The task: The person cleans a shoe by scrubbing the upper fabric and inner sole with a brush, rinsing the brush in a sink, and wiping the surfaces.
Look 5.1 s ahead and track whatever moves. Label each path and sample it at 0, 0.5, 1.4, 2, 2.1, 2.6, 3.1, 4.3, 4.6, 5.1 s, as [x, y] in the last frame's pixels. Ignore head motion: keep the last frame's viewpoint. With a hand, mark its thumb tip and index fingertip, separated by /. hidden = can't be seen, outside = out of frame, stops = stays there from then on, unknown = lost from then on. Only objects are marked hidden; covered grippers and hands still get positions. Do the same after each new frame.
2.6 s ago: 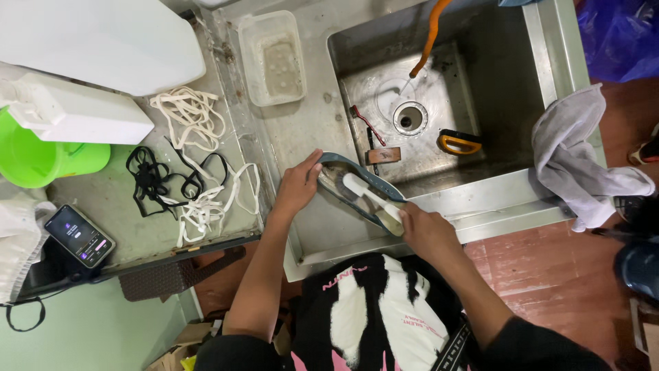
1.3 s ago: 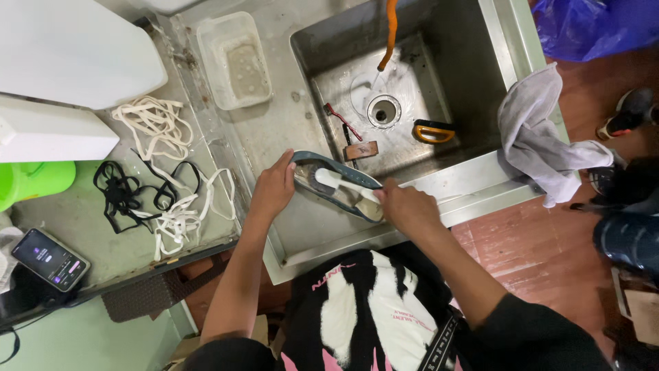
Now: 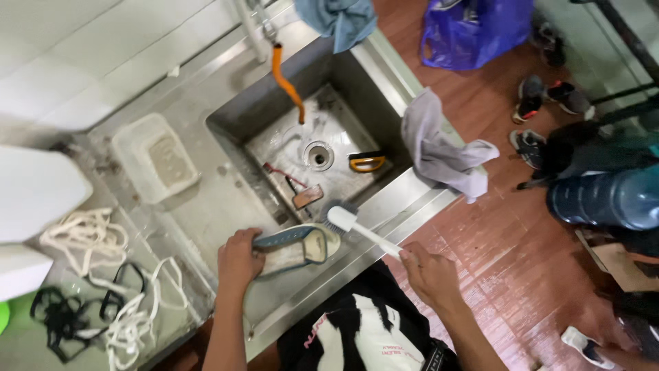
blue canvas sneaker: [293, 248] [257, 228] [236, 206] [238, 205] stops
white long-handled scrub brush: [371, 236] [390, 200] [280, 211] [282, 213] [299, 229] [300, 223] [304, 211] [270, 208] [284, 215] [282, 214]
left hand: [257, 257]/[259, 234] [238, 259]/[228, 236] [251, 215]/[215, 206] [250, 214]/[217, 205] [247, 215]/[214, 205] [249, 213]/[217, 202] [248, 214]/[218, 203] [244, 213]/[214, 204] stops
right hand: [407, 255]/[404, 256] [427, 213]/[423, 216] [314, 232]/[290, 215] [312, 223]/[289, 214] [324, 234]/[302, 225] [333, 223]/[322, 226] [326, 225]/[329, 223] [273, 207]/[285, 221] [293, 215]/[298, 227] [288, 218]/[300, 228]

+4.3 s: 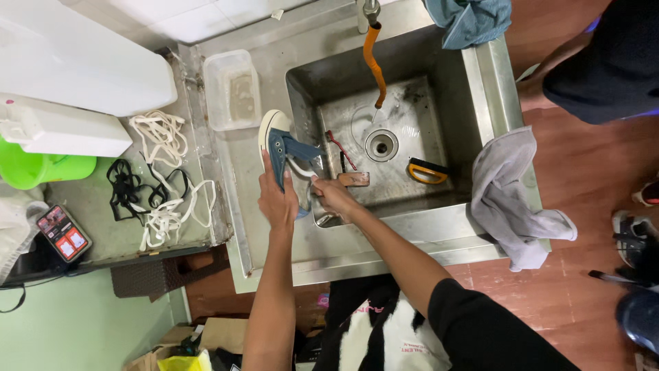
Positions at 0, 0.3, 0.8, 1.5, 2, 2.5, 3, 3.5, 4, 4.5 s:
blue canvas sneaker: [283, 162] [284, 162] [286, 162] [285, 167] [285, 162] [287, 168] [292, 162] [300, 175] [298, 173] [305, 171]
white long-handled scrub brush: [310, 176] [321, 188] [319, 187] [313, 193] [321, 172] [325, 186] [345, 211] [358, 217] [351, 211] [354, 208]
left hand: [284, 171]/[263, 152] [282, 169]/[263, 150] [281, 169]/[260, 152] [279, 170]/[259, 152] [280, 169]/[259, 149] [282, 170]/[262, 154] [289, 170]/[264, 152] [300, 183]/[273, 162] [295, 183]/[270, 163] [310, 185]/[282, 163]
right hand: [313, 177]/[319, 195] [328, 192]/[329, 205] [321, 194]/[330, 207] [322, 200]/[331, 201] [320, 176]/[325, 186] [326, 188]/[336, 195] [353, 216]/[361, 231] [366, 220]/[371, 233] [359, 218]/[371, 230] [359, 220]/[364, 219]

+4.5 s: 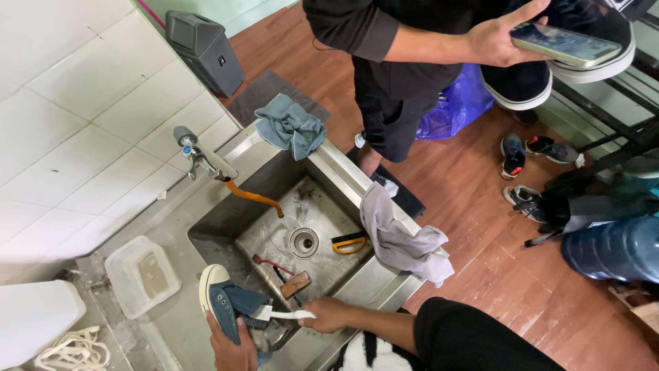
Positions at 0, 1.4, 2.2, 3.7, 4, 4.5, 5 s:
blue canvas sneaker: [231, 309] [232, 306] [233, 308] [231, 322] [237, 315] [232, 316] [223, 322]
white long-handled scrub brush: [291, 315] [277, 327] [277, 333] [242, 341] [261, 342] [255, 344] [256, 345]
left hand: [240, 319]/[205, 314] [237, 321]/[214, 307] [235, 318]/[213, 306] [226, 336]/[221, 332] [226, 338]/[236, 336] [221, 344]/[229, 337] [211, 334]/[190, 332]
right hand: [300, 324]/[307, 320] [295, 322]/[305, 317] [302, 342]/[298, 343] [225, 343]/[220, 329] [254, 350]/[251, 338] [254, 360]/[251, 339] [263, 355]/[254, 335]

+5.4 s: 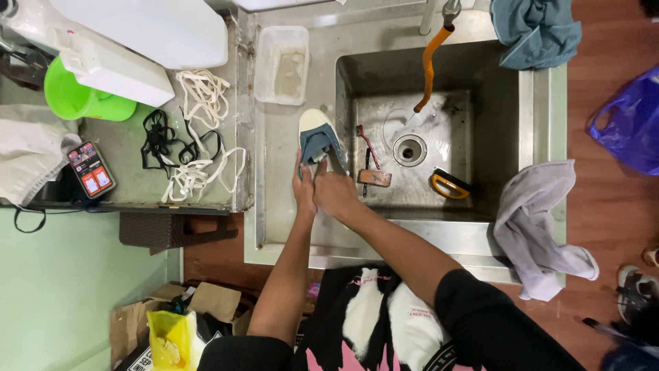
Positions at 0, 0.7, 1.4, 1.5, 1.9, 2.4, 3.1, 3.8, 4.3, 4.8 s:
white long-handled scrub brush: [327, 170] [340, 202] [336, 178] [338, 192] [338, 183] [340, 198] [340, 195] [330, 209] stops
left hand: [302, 161]/[297, 148] [306, 161]/[299, 146] [309, 157]/[300, 141] [308, 159]/[300, 141] [310, 163]/[301, 143] [312, 166]/[301, 144] [332, 302]/[338, 287] [124, 204]/[55, 183] [130, 195]/[75, 150] [129, 193]/[83, 148]
right hand: [319, 186]/[325, 180] [331, 208]/[339, 208] [321, 184]/[327, 187] [331, 199]/[337, 200] [332, 195]/[337, 197] [330, 201]/[338, 191] [346, 208]/[341, 184] [324, 215]/[331, 198] stops

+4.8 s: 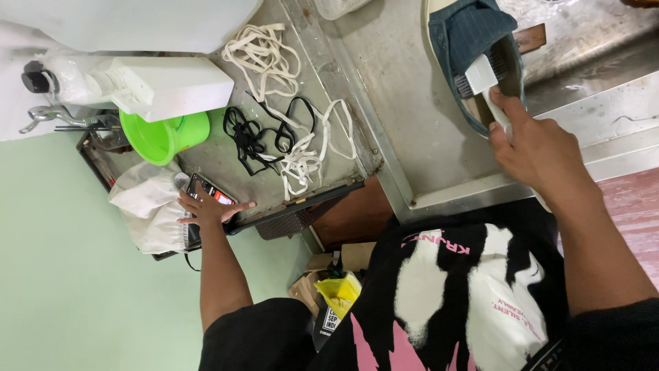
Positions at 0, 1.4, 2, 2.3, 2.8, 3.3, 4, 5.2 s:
blue canvas sneaker: [477, 58] [477, 58] [479, 46] [470, 44] [481, 45] [483, 81] stops
white long-handled scrub brush: [501, 118] [501, 121] [501, 98] [480, 67] [484, 71] [497, 109] [494, 117] [506, 112]
left hand: [253, 205]/[194, 183] [477, 95]/outside outside outside outside outside/[465, 12] outside/[467, 7] outside/[459, 16]
right hand: [497, 127]/[496, 95] [503, 167]/[507, 117] [512, 138]/[499, 106] [480, 91]/[475, 60] [484, 83]/[474, 56] [505, 147]/[492, 120] [496, 155]/[485, 121] [515, 134]/[499, 110]

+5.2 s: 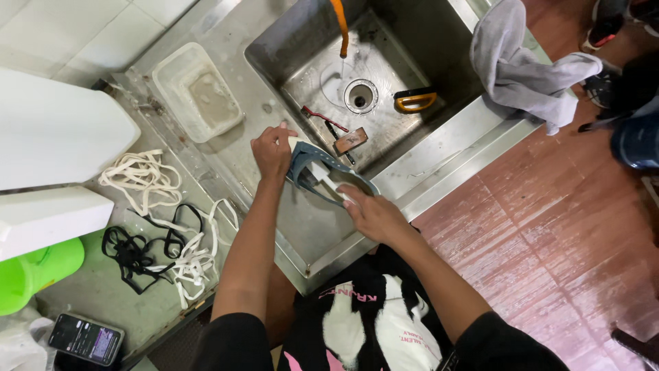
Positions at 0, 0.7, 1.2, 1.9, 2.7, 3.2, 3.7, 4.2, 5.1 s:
blue canvas sneaker: [328, 175] [321, 211] [321, 205] [292, 174] [313, 159] [315, 156] [312, 152] [305, 154] [301, 155]
white long-handled scrub brush: [340, 192] [433, 208] [425, 197] [348, 174] [353, 165] [349, 181] [355, 168] [329, 154] [344, 167]
left hand: [285, 125]/[297, 136] [299, 197]/[284, 193] [325, 189]/[321, 183] [287, 172]/[278, 175] [317, 169]/[302, 172] [312, 169]/[299, 173] [312, 169]/[300, 173] [313, 170]/[303, 175] [302, 170]/[295, 176]
right hand: [348, 204]/[338, 191] [441, 240]/[443, 232] [423, 235]/[429, 225] [378, 203]/[364, 176] [375, 179]/[360, 168] [369, 196]/[359, 187] [376, 179]/[373, 175] [343, 162]/[328, 157] [353, 165]/[338, 163]

